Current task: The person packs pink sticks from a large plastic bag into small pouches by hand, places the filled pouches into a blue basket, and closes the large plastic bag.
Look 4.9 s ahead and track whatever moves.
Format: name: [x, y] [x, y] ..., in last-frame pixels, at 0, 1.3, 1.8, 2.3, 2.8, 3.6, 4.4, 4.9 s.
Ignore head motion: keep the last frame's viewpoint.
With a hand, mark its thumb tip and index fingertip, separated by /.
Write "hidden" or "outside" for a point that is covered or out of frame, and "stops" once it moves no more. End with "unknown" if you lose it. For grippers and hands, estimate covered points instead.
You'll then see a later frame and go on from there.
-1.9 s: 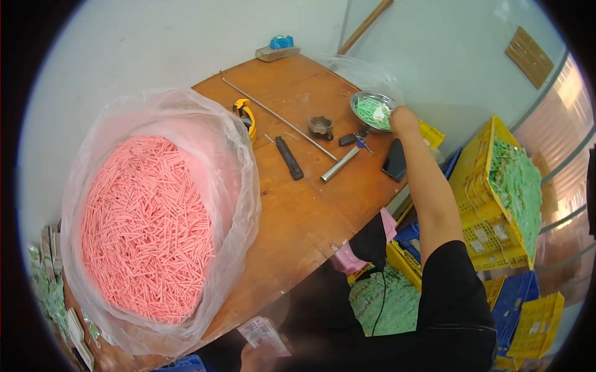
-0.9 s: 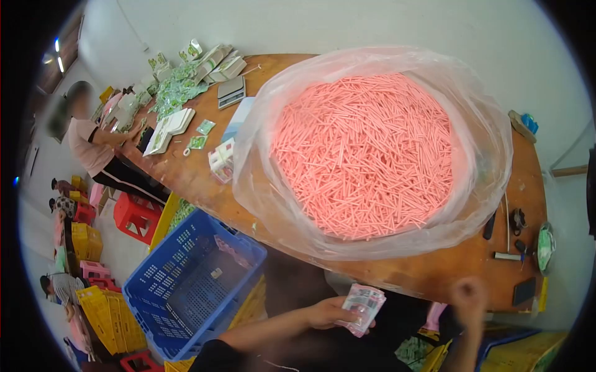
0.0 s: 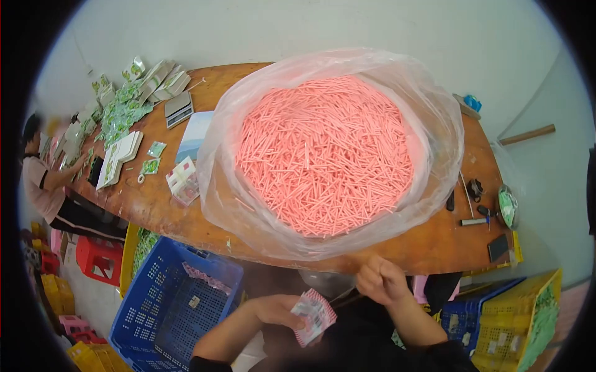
stack of pink striped pouches: [313, 317] [200, 246] [200, 230] [201, 215] stops
black waist bag: [441, 289] [441, 289] [439, 288] [429, 290] [431, 326] [413, 302] [430, 331] hidden
left hand: [303, 329]/[324, 326] [194, 245]/[199, 240] [192, 210]/[186, 197] [256, 288]/[252, 276] [378, 330]/[389, 308] [396, 321]/[392, 294] [363, 314]/[369, 295] [263, 367]/outside
right hand: [371, 274]/[367, 283] [385, 313]/[389, 312] [452, 280]/[464, 285] [438, 286]/[450, 286] [434, 337]/[452, 312] [438, 286]/[443, 277] [471, 339]/[474, 333] [393, 356]/[393, 357]

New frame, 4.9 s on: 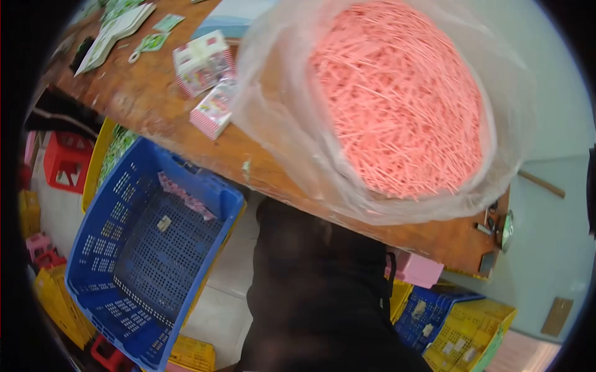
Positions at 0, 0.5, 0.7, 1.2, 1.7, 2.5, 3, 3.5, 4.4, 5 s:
left hand: [241, 323]/[242, 328] [241, 324]/[242, 328] [242, 326]/[243, 329] [241, 330]/[241, 332] [239, 335]/[239, 336] [234, 340]/[233, 338] [230, 325]/[217, 317] [263, 300]/[259, 294] [282, 291]/[282, 276] [303, 289]/[294, 262]
right hand: [392, 338]/[391, 339] [372, 307]/[373, 308] [370, 302]/[371, 304] [366, 287]/[368, 292] [368, 275]/[371, 282] [380, 272]/[382, 282] [393, 291]/[396, 302] [405, 303]/[407, 318] [339, 262]/[340, 261] [319, 288]/[318, 275]

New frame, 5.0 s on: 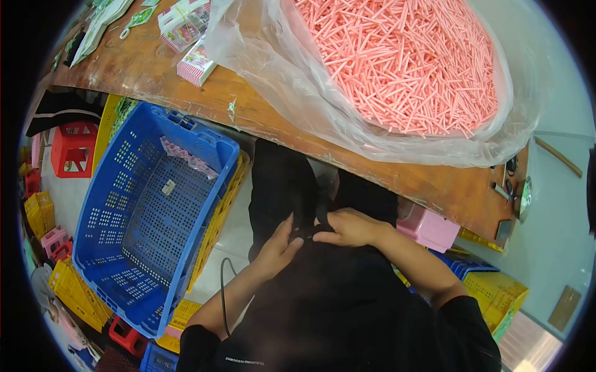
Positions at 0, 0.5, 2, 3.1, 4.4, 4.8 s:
large clear plastic bag of pink sticks: [391, 65] [391, 65] [400, 44] [406, 18] [423, 6] [416, 2]
left hand: [301, 240]/[292, 212] [302, 242]/[286, 206] [163, 340]/[159, 300] outside unknown
right hand: [317, 239]/[317, 225] [306, 241]/[323, 230] [458, 26]/[466, 35] [489, 16]/[496, 16] [520, 88]/[520, 83] outside

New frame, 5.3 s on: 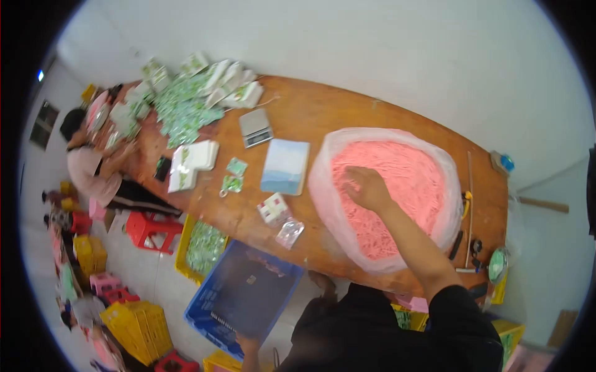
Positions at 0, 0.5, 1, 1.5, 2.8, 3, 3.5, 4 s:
left hand: [256, 333]/[236, 330] [265, 354]/[245, 352] outside outside [241, 355]/[225, 354] [239, 350]/[222, 350] [390, 295]/[393, 277] [288, 306]/[280, 291]
right hand: [351, 177]/[355, 165] [328, 290]/[328, 279] [291, 272]/[287, 263] [313, 289]/[313, 279] [369, 274]/[374, 272] [407, 243]/[415, 239] [417, 221]/[423, 215] [461, 252]/[464, 254]

